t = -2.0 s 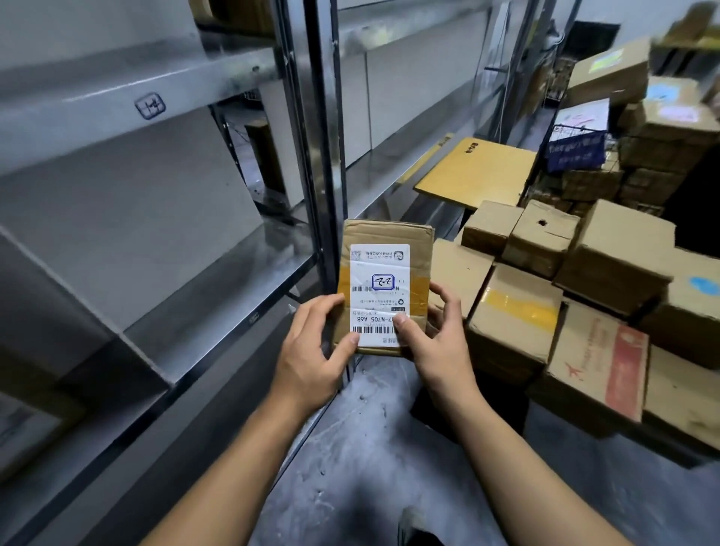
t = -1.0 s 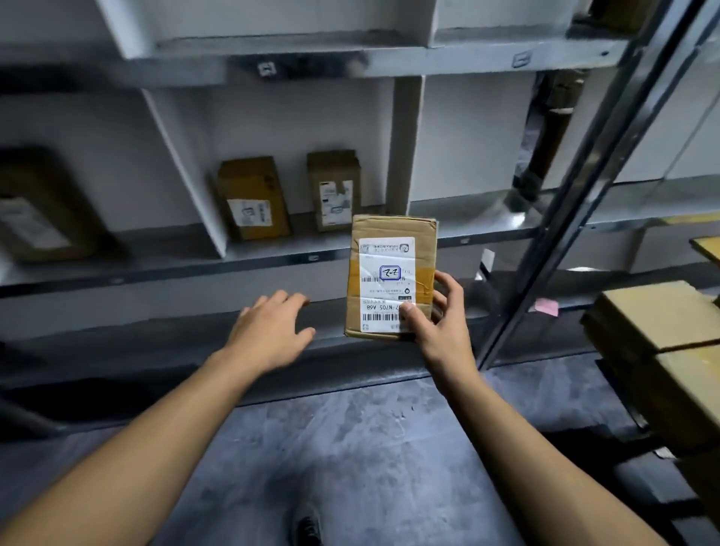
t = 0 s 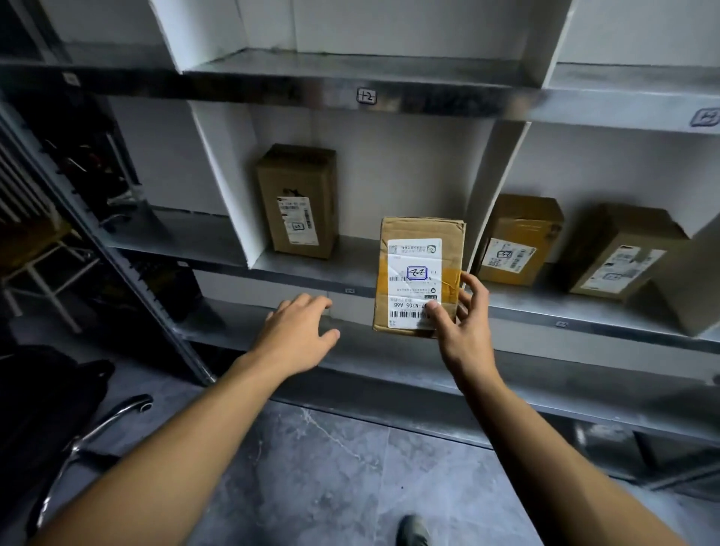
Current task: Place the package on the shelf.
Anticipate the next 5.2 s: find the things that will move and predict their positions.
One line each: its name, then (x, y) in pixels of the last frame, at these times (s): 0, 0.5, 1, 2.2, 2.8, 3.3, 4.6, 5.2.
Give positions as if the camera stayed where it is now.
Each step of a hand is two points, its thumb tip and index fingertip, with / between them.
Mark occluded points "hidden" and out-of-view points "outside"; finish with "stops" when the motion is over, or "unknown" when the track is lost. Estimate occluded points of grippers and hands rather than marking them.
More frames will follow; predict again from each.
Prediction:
small cardboard box with yellow tape and 2-2 label: (419, 276) (411, 220) (406, 217) (397, 228) stops
left hand: (340, 325)/(331, 296) (355, 256)/(350, 236) (357, 254)/(353, 239) (351, 269)/(353, 253) (474, 357)/(486, 338) outside unknown
right hand: (432, 300)/(459, 273) (418, 241)/(438, 228) (413, 243)/(434, 222) (402, 284)/(415, 282) (521, 421)/(546, 419) outside unknown

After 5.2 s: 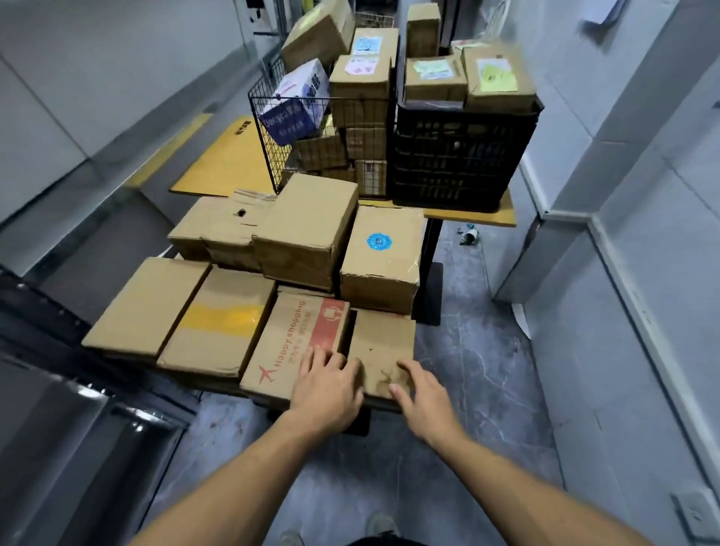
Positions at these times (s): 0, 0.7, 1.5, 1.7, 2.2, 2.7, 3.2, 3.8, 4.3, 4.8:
small brown box with clear tape and white label: (381, 353) (397, 349) (309, 300) (310, 302) (270, 306) (39, 460) hidden hidden hidden hidden
left hand: (365, 383)/(360, 359) (382, 391)/(374, 362) (304, 350)/(272, 316) (306, 352)/(278, 309) (257, 374)/(226, 342) outside unknown
right hand: (392, 386)/(397, 362) (419, 375)/(423, 346) (366, 319)/(346, 292) (338, 332)/(343, 298) (330, 324)/(326, 294) (114, 450)/(104, 396) unknown

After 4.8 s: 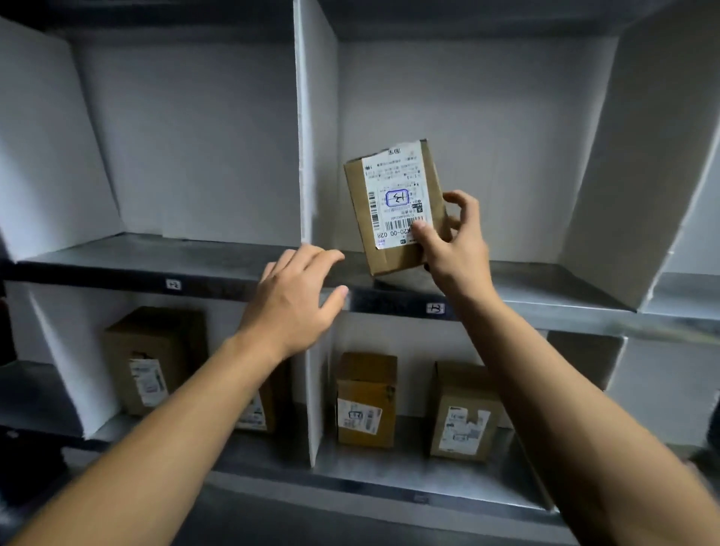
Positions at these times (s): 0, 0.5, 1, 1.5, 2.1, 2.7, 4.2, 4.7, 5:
small brown box with clear tape and white label: (397, 208) (397, 232) (385, 228) (378, 224) stops
left hand: (342, 288)/(338, 257) (330, 294)/(334, 263) (324, 298)/(334, 268) (349, 319)/(360, 286) outside unknown
right hand: (414, 218)/(442, 193) (395, 250)/(433, 210) (384, 244)/(418, 208) (412, 279)/(425, 257) outside unknown

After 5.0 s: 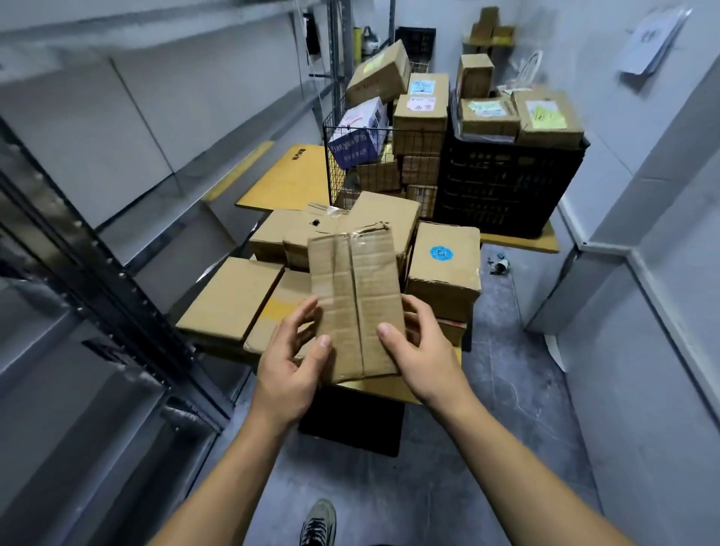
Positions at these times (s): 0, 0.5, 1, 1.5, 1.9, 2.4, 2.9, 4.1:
cardboard box with red Happy shopping print: (357, 304) (325, 295) (178, 331) outside hidden hidden hidden hidden
left hand: (327, 337)/(319, 299) (293, 343)/(272, 310) (172, 390)/(120, 356) outside unknown
right hand: (377, 325)/(394, 296) (383, 308)/(385, 281) (236, 353)/(243, 299) outside unknown

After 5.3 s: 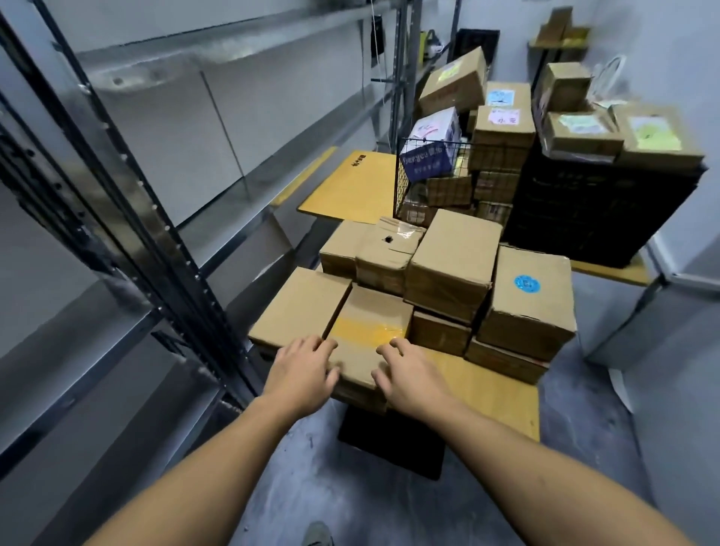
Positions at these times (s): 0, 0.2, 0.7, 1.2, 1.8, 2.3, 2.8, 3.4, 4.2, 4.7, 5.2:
cardboard box with yellow tape band and signed label: (369, 338) (369, 338) (370, 350) (370, 356) (379, 350) (370, 323) (358, 310) (306, 324) (81, 458) outside outside
left hand: (340, 361)/(336, 338) (339, 360)/(336, 339) (341, 373)/(337, 356) (343, 381)/(335, 354) (352, 386)/(346, 352) (325, 369)/(312, 340) (345, 380)/(315, 333) (274, 405)/(244, 361) outside unknown
right hand: (372, 367)/(377, 346) (368, 367)/(374, 345) (373, 383)/(379, 360) (378, 387)/(388, 357) (400, 376)/(410, 352) (406, 371)/(410, 336) (369, 362)/(394, 307) (367, 367)/(361, 332) outside/(117, 465) outside unknown

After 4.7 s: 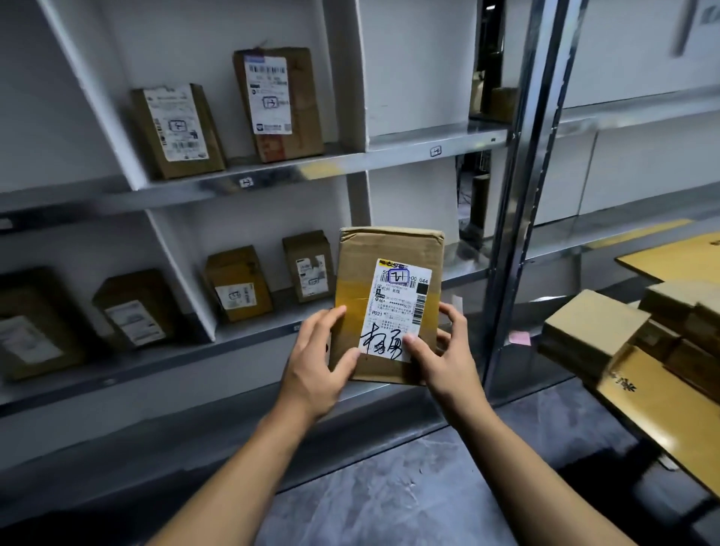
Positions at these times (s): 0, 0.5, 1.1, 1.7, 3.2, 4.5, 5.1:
cardboard box with yellow tape band and signed label: (387, 305) (323, 309) (162, 258) outside outside hidden hidden
left hand: (357, 350)/(344, 308) (241, 375)/(230, 333) (49, 387)/(28, 347) outside outside (357, 342)/(371, 310) (513, 334)/(522, 313)
right hand: (404, 335)/(432, 304) (345, 331)/(368, 296) (191, 286)/(216, 244) outside outside (440, 397)/(473, 383) (580, 385)/(608, 378)

